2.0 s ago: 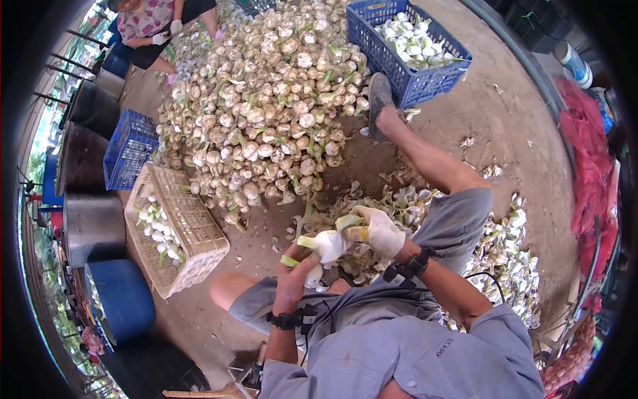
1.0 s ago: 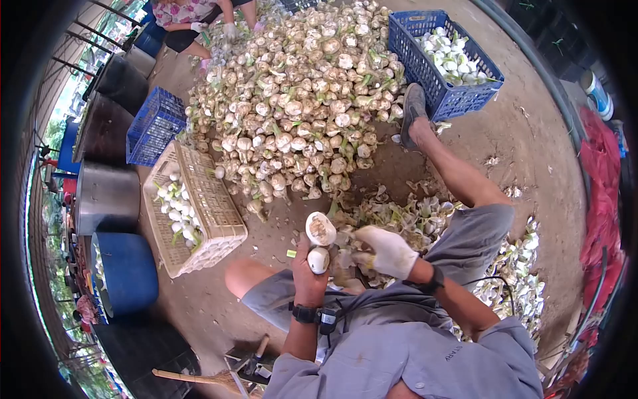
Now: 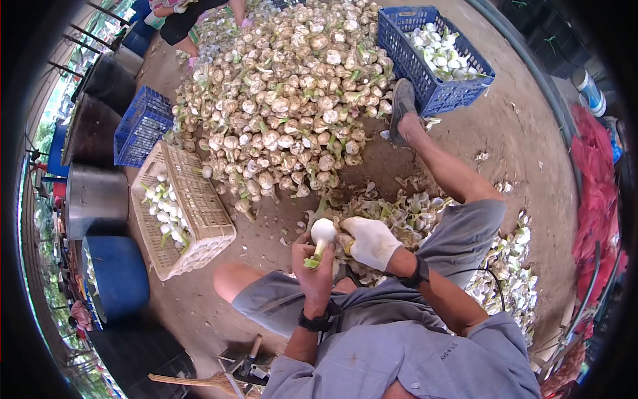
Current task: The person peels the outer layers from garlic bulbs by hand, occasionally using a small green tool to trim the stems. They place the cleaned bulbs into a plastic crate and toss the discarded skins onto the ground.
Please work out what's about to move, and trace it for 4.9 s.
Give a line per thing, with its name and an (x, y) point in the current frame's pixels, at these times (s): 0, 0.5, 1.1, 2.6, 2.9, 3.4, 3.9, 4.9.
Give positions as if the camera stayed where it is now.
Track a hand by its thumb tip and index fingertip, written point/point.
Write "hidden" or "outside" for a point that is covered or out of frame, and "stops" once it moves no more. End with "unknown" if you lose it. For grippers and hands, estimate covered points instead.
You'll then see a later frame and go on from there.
large garlic bulb with thick green stem: hidden hidden hidden (331, 247) (337, 241) (335, 244) (334, 234) (331, 246)
left hand: (329, 246)/(318, 252) (320, 252)/(308, 257) (198, 208)/(184, 207) (334, 260)/(321, 235) (326, 244)/(340, 242) (320, 240)/(330, 234) (332, 242)/(325, 221) (344, 261)/(318, 222)
right hand: (343, 238)/(345, 229) (344, 230)/(346, 229) (345, 228)/(348, 228) (345, 237)/(345, 236) (351, 239)/(346, 227) (356, 244)/(348, 230) (364, 230)/(359, 221) (346, 244)/(341, 227)

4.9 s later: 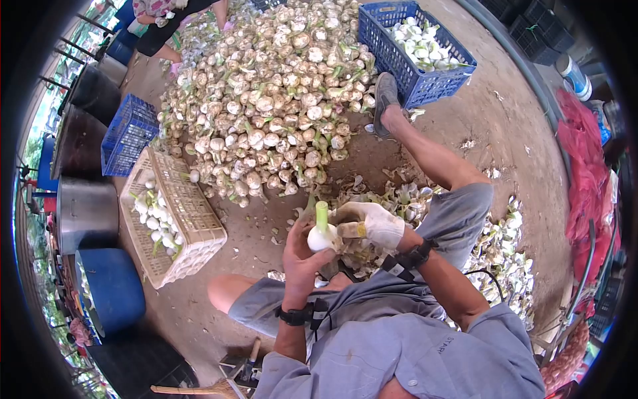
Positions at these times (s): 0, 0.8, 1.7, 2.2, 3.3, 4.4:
large garlic bulb with thick green stem: (322, 237) (323, 236) (329, 239) (320, 232) (330, 235) (344, 239)
left hand: (336, 252)/(307, 214) (335, 250)/(309, 215) (313, 237)/(323, 228) (309, 237)/(308, 223) (310, 237)/(318, 225) (355, 249)/(336, 221)
right hand: (337, 234)/(331, 218) (338, 233)/(332, 218) (345, 232)/(341, 219) (354, 238)/(353, 228) (351, 222)/(348, 214) (360, 237)/(354, 228)

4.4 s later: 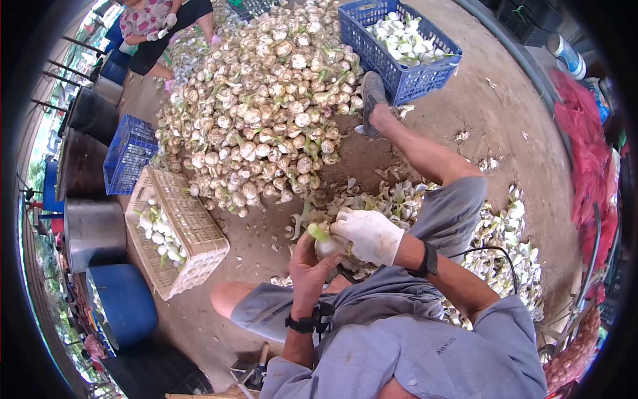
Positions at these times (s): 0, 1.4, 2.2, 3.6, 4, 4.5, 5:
large garlic bulb with thick green stem: (328, 244) (327, 248) (296, 229) (321, 255) (312, 258) (321, 268) (327, 272)
garlic bulb with short green stem: hidden hidden hidden (322, 223) (306, 229) (318, 239) (319, 243)
left hand: (339, 254)/(320, 227) (324, 244)/(317, 236) (278, 209)/(288, 208) (308, 226)/(324, 221) (303, 234)/(299, 221) (306, 236)/(317, 228) (321, 250)/(307, 227)
right hand: (344, 242)/(337, 233) (340, 232)/(342, 225) (361, 260)/(357, 248) (332, 219)/(333, 212) (347, 229)/(349, 217) (330, 228)/(327, 219) (326, 230)/(325, 227)

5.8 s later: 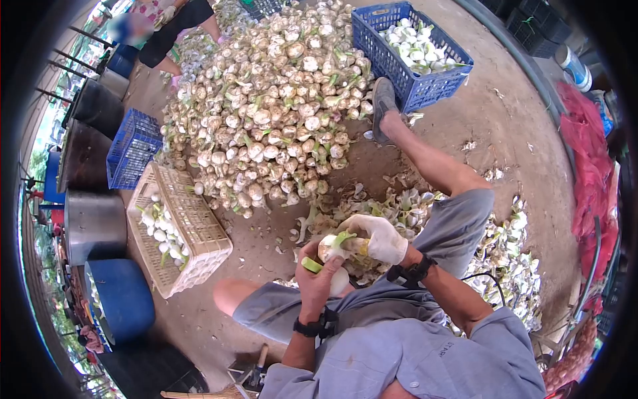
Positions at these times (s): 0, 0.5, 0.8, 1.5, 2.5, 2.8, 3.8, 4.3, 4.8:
large garlic bulb with thick green stem: (337, 280) (327, 276) (324, 271) (328, 264) hidden hidden (223, 279) hidden hidden
garlic bulb with short green stem: (333, 249) (330, 248) (311, 247) (331, 238) (339, 243) (347, 247) (210, 253) hidden hidden
left hand: (329, 254)/(323, 241) (325, 251)/(319, 239) (319, 249)/(317, 238) (323, 235)/(327, 228) (342, 257)/(340, 245) (343, 260)/(343, 249) (204, 264)/(204, 254) (290, 193)/(288, 180) (324, 207)/(321, 197)
right hand: (346, 248)/(341, 234) (344, 244)/(347, 235) (356, 229)/(359, 226) (379, 206)/(380, 196) (351, 246)/(358, 241) (363, 230)/(367, 228) (353, 238)/(356, 232) (350, 246)/(359, 239) (338, 218)/(347, 200)

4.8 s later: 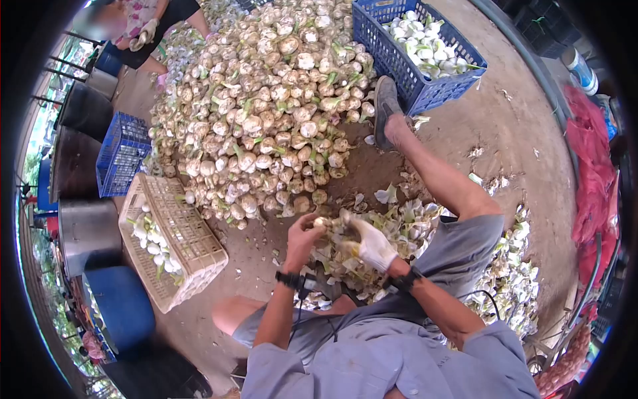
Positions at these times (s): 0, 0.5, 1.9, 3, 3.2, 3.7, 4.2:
small garlic bulb with thin green stem: (321, 224) (324, 275) (318, 279) (317, 289) (320, 288) stops
left hand: (324, 230)/(320, 216) (335, 285)/(316, 265) (310, 279)/(312, 265) (316, 294)/(308, 281) (322, 294)/(309, 282) (303, 280)/(314, 275) (317, 287)/(317, 278)
right hand: (339, 246)/(348, 223) (335, 266)/(333, 263) (333, 281)/(333, 271) (332, 286)/(326, 276) (333, 283)/(329, 277) (334, 282)/(331, 274) (341, 284)/(337, 275)

